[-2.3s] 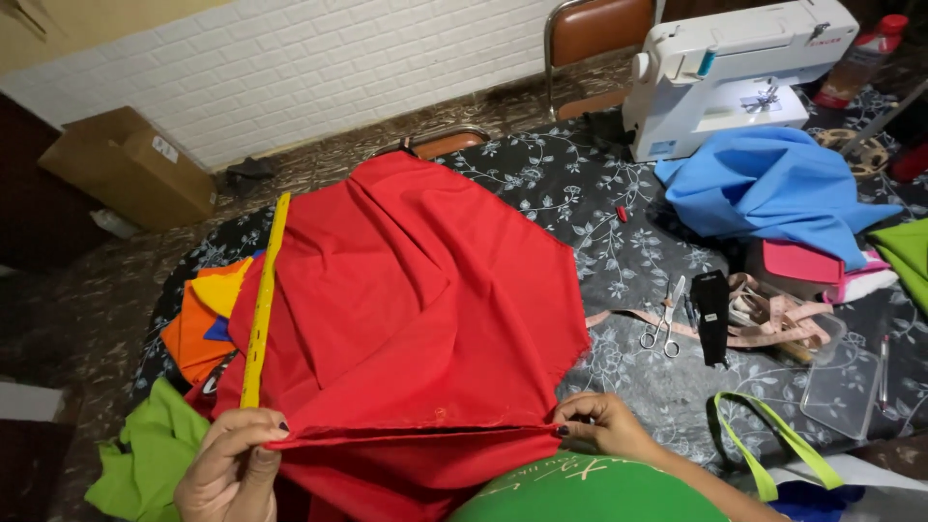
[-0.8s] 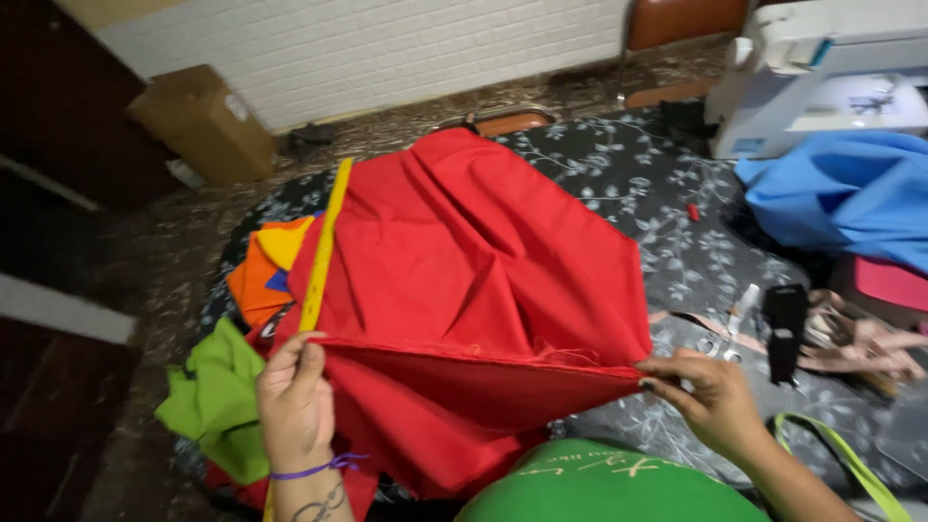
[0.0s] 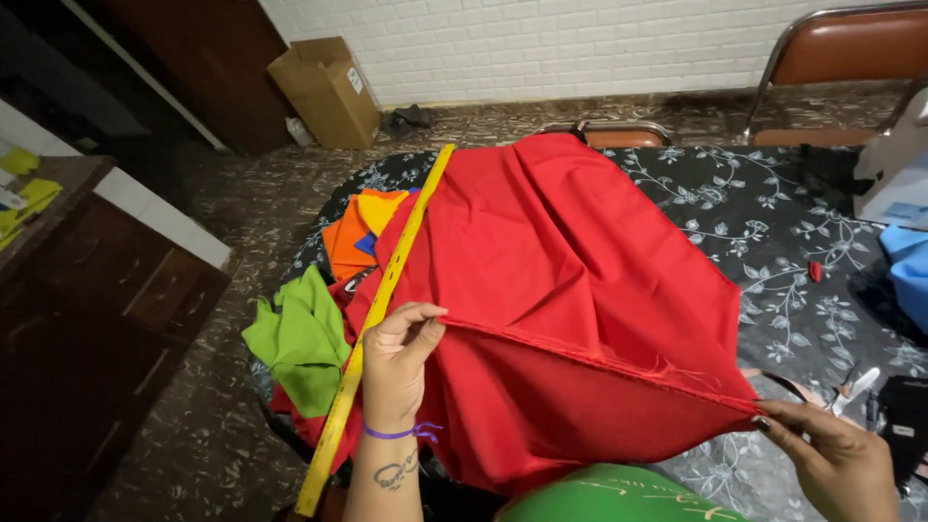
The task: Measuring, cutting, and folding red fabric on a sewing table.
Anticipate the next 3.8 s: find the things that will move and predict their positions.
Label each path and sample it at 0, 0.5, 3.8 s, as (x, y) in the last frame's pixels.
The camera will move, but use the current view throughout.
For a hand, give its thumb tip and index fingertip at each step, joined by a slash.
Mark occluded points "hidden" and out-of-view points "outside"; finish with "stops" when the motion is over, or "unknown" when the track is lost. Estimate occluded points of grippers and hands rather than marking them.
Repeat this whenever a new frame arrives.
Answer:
large red fabric: (558, 304) (552, 301) (611, 345)
left hand: (444, 320)/(443, 309) (425, 317)/(421, 305) outside
right hand: (766, 424)/(760, 408) (699, 446)/(694, 441) outside

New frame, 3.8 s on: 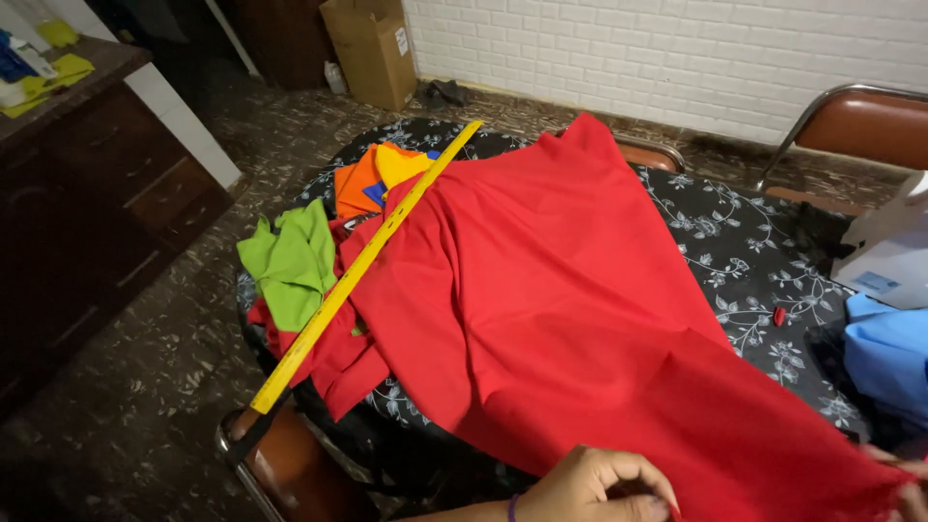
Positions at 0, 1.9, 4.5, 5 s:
large red fabric: (580, 326) (590, 329) (540, 46) (594, 277)
left hand: (666, 505)/(671, 505) (577, 409)/(579, 396) outside (340, 279)/(372, 267)

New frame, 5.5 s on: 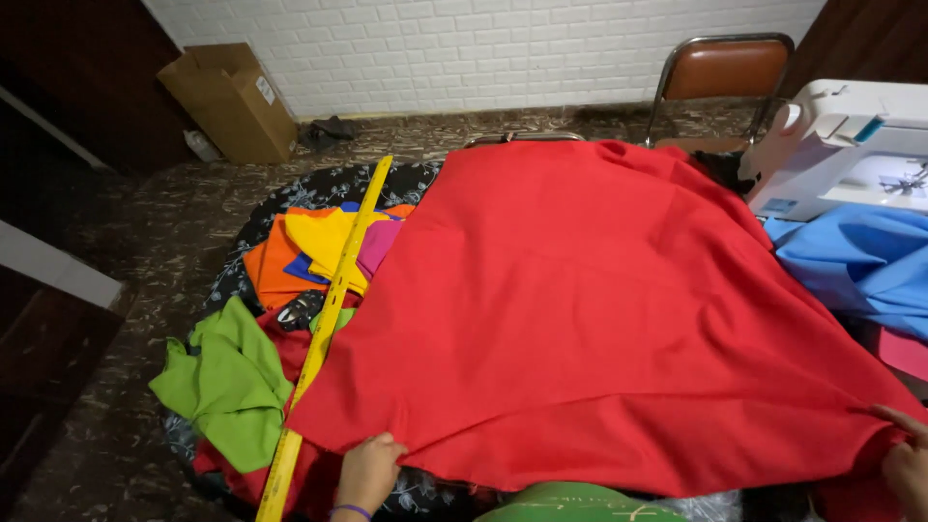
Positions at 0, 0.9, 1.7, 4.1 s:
large red fabric: (580, 312) (582, 323) (591, 324) (569, 249)
left hand: (396, 463)/(407, 451) (454, 518)/(451, 474) (381, 450)/(365, 460) (188, 349)/(202, 332)
right hand: (896, 451)/(867, 403) (837, 374)/(872, 360) (772, 420)/(776, 422) outside

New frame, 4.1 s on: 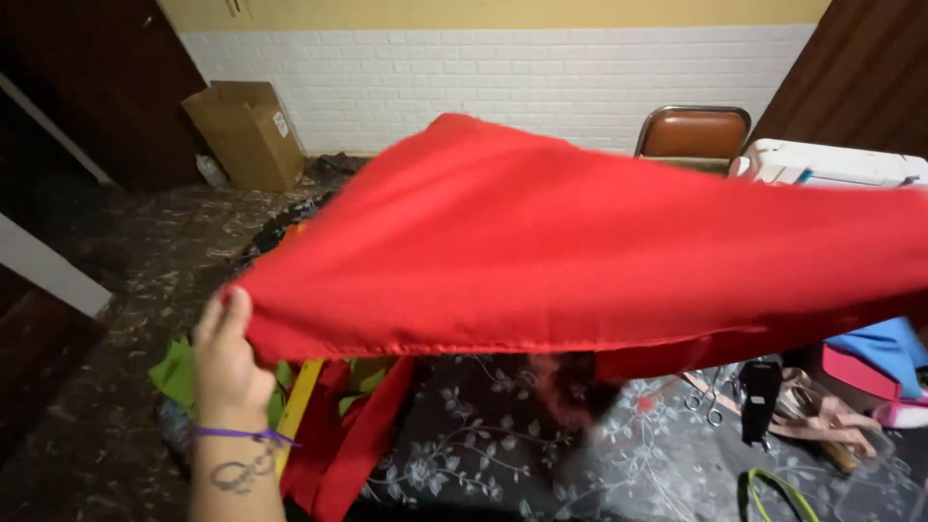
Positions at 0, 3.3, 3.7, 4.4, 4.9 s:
large red fabric: (544, 254) (553, 337) (575, 331) (560, 320) (565, 335)
silver scissors: (709, 397) (709, 397) (733, 406) hidden hidden
left hand: (237, 288)/(246, 280) (428, 506)/outside (567, 489)/(561, 446) (679, 448)/(682, 447) outside
right hand: outside/(924, 224) (738, 428)/(727, 422) (743, 435)/(759, 433) (858, 507)/(867, 518) outside

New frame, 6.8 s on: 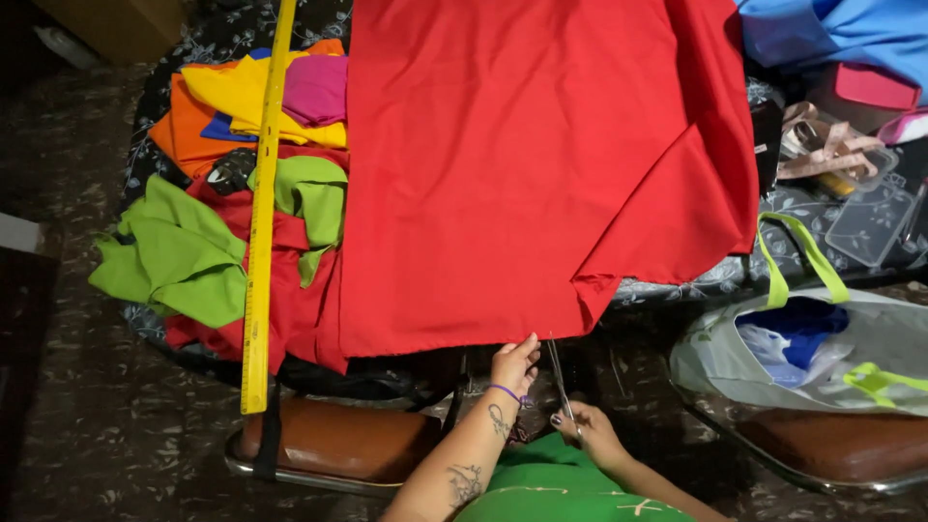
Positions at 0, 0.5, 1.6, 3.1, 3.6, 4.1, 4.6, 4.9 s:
silver scissors: (561, 389) (558, 368) (559, 357) (593, 389) (589, 380) (573, 387) stops
left hand: (536, 332)/(531, 341) (542, 335)/(534, 342) (545, 334)/(539, 341) (514, 355)/(514, 348) (515, 359)/(472, 316) (424, 348)/(423, 351) (363, 339)/(365, 348) (363, 341)/(362, 351)
right hand: (551, 419)/(565, 429) (544, 387)/(550, 401) (548, 380)/(557, 399) (587, 431)/(611, 436) (579, 415)/(601, 421) (570, 428)/(597, 429) stops

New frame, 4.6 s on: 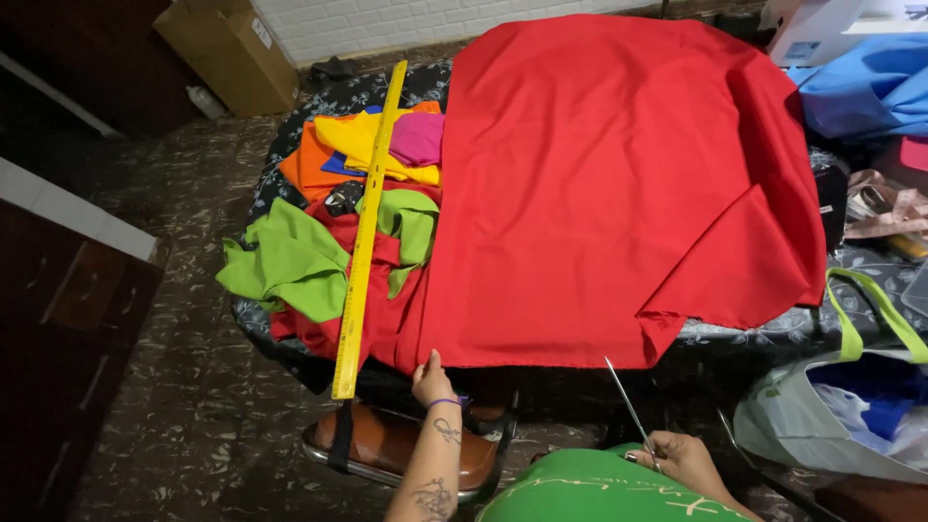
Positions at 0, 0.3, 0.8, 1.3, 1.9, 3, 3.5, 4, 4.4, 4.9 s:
large red fabric: (616, 196) (615, 192) (618, 191) (617, 192) (617, 190) (564, 133) stops
silver scissors: (635, 415) (631, 413) (630, 410) (628, 408) (635, 402) hidden hidden (680, 253) stops
lime green fabric piece: (287, 258) (287, 258) (287, 258) (287, 258) (287, 258) (287, 258) (276, 247) (262, 201) (386, 252) (401, 276)
left hand: (433, 349)/(432, 359) (433, 350)/(430, 360) (435, 349)/(430, 361) (435, 350)/(430, 361) (434, 348)/(438, 365) (348, 280)/(326, 288) (314, 250)/(295, 256) (313, 180)/(330, 170) (518, 298)/(531, 288) (461, 283)/(457, 260)

